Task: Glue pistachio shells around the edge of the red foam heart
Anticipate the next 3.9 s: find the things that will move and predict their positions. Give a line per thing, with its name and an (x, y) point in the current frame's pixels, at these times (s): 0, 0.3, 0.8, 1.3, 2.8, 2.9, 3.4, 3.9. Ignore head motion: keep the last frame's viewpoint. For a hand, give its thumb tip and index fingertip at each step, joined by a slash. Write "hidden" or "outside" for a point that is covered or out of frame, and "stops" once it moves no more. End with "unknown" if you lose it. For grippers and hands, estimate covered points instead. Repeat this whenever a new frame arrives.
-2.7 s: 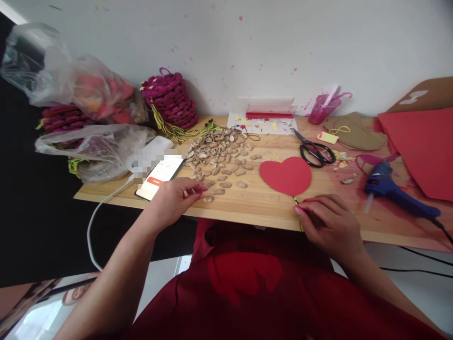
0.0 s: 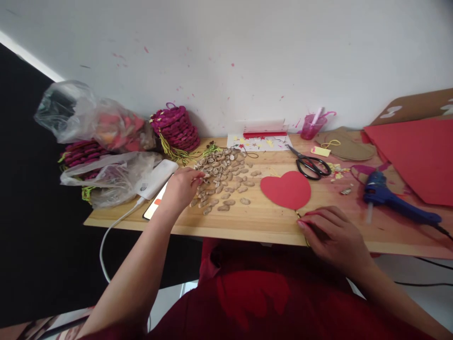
left hand: (201, 179)/(206, 177) (206, 174)/(210, 173) (209, 166)/(207, 168) (235, 197)/(233, 189) (236, 208)/(239, 207) (236, 204)/(239, 207) (239, 204)/(240, 202) (242, 216)/(252, 209)

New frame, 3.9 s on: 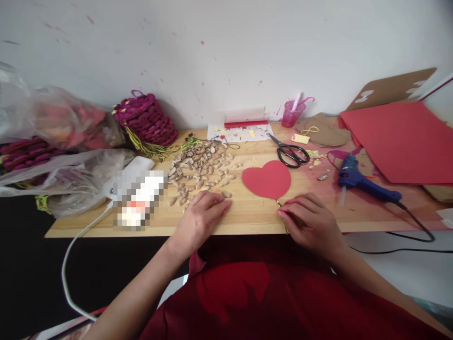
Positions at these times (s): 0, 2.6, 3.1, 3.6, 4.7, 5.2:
blue hot glue gun: (360, 180) (360, 180) (360, 180) outside (327, 165) (422, 176)
red foam heart with tassel: (267, 179) (267, 179) (267, 179) (267, 179) (269, 183) (269, 189)
right hand: (282, 212)/(279, 214) (411, 208)/(410, 203) (375, 193)/(375, 177) outside/(437, 175) (319, 173)/(311, 175) (372, 185)/(355, 181)

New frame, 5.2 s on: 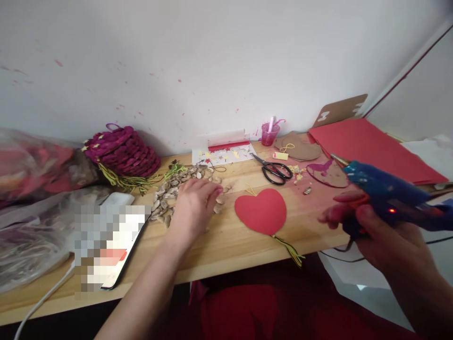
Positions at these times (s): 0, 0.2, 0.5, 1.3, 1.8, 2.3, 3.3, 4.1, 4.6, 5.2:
blue hot glue gun: (389, 194) (350, 211) (374, 198) (295, 183) (296, 185) (296, 183) (294, 186) stops
pistachio shell: hidden hidden hidden hidden (229, 188) (252, 198) stops
left hand: (220, 190)/(224, 192) (225, 180)/(222, 184) (222, 178)/(223, 180) (218, 183)/(220, 184) (223, 189)/(224, 189) (248, 198)/(248, 199) (249, 198)/(250, 197) (248, 190)/(249, 193) (249, 198)/(252, 199) (250, 199)/(252, 200)
right hand: (353, 204)/(337, 199) (323, 216)/(314, 212) (345, 205)/(330, 204) (284, 188)/(280, 196) (286, 191)/(280, 196) (285, 189)/(282, 199) (284, 193)/(282, 204) (283, 191)/(279, 200) (282, 194)/(282, 207) (284, 193)/(279, 200)

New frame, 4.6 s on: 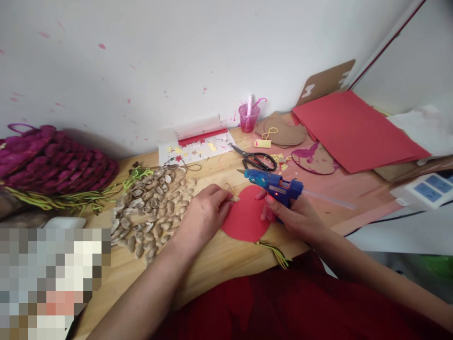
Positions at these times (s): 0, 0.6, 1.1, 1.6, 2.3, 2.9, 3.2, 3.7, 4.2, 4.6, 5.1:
blue hot glue gun: (277, 187) (277, 187) (312, 209) (302, 222) (300, 221) (302, 221) (302, 219) (300, 217) (299, 216) (301, 229) (295, 231)
pistachio shell: (234, 198) (234, 200) (229, 191) (232, 197) (233, 199) (235, 200) (234, 199) (234, 199) (233, 199) (227, 195) (228, 195)
left hand: (228, 201)/(233, 201) (230, 202)/(233, 202) (230, 194)/(224, 199) (234, 201)/(226, 203) (233, 204)/(227, 202) (234, 204)/(228, 203) (234, 205)/(229, 201) (233, 204)/(230, 198) (233, 205)/(230, 199) (227, 200)/(222, 200) (227, 200)/(221, 205)
right hand: (265, 196)/(266, 209) (266, 196)/(263, 201) (301, 225)/(275, 221) (290, 241)/(279, 242) (285, 239)/(280, 247) (286, 239)/(280, 244) (288, 236)/(280, 241) (286, 233)/(282, 242) (285, 233)/(283, 242) (286, 247)/(277, 250) (279, 249)/(279, 257)

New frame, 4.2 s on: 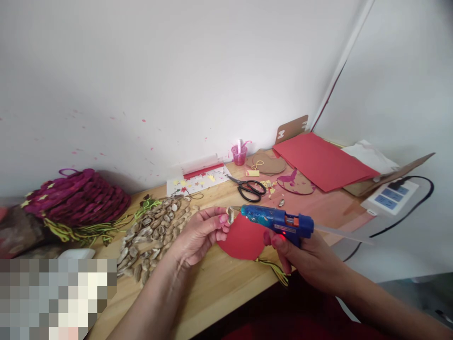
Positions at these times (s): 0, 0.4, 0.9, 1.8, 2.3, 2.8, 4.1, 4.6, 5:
blue hot glue gun: (280, 223) (284, 234) (280, 236) (281, 236) (281, 235) (280, 225) (268, 206) stops
pistachio shell: (230, 214) (225, 211) (225, 211) (225, 211) (225, 211) (221, 209) (232, 220) stops
left hand: (230, 217)/(228, 216) (225, 214)/(221, 216) (225, 213)/(221, 220) (225, 213)/(221, 219) (226, 213)/(222, 220) (222, 211)/(220, 213) (229, 223)/(231, 221) stops
right hand: (271, 236)/(274, 249) (273, 248)/(270, 257) (269, 251)/(272, 264) (271, 252)/(278, 266) (269, 251)/(278, 266) (271, 236)/(270, 243) (256, 214)/(251, 217) stops

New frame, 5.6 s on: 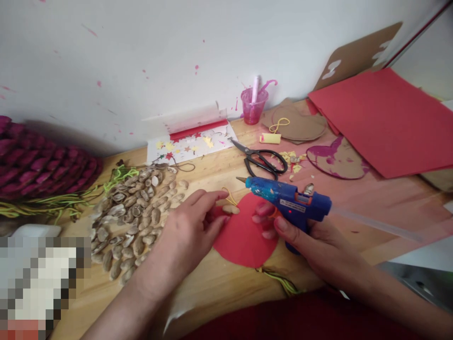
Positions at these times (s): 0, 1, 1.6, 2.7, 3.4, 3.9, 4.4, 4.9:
blue hot glue gun: (292, 202) (291, 203) (288, 201) (311, 217) (308, 214) (295, 197) (297, 198) (307, 205)
pistachio shell: (231, 209) (234, 210) (235, 211) (226, 226) (224, 225) (222, 224) (222, 225) (221, 227)
left hand: (223, 214)/(229, 196) (227, 211)/(234, 210) (229, 209)/(231, 217) (218, 210)/(223, 208) (214, 210)/(223, 210) (220, 213)/(228, 219) (224, 214)/(228, 215) (144, 172)/(150, 169)
right hand: (271, 216)/(259, 211) (270, 218)/(259, 213) (268, 217)/(259, 212) (285, 227)/(278, 219) (286, 226)/(274, 219) (275, 209)/(268, 209) (276, 209)/(268, 210) (283, 216)/(273, 213)

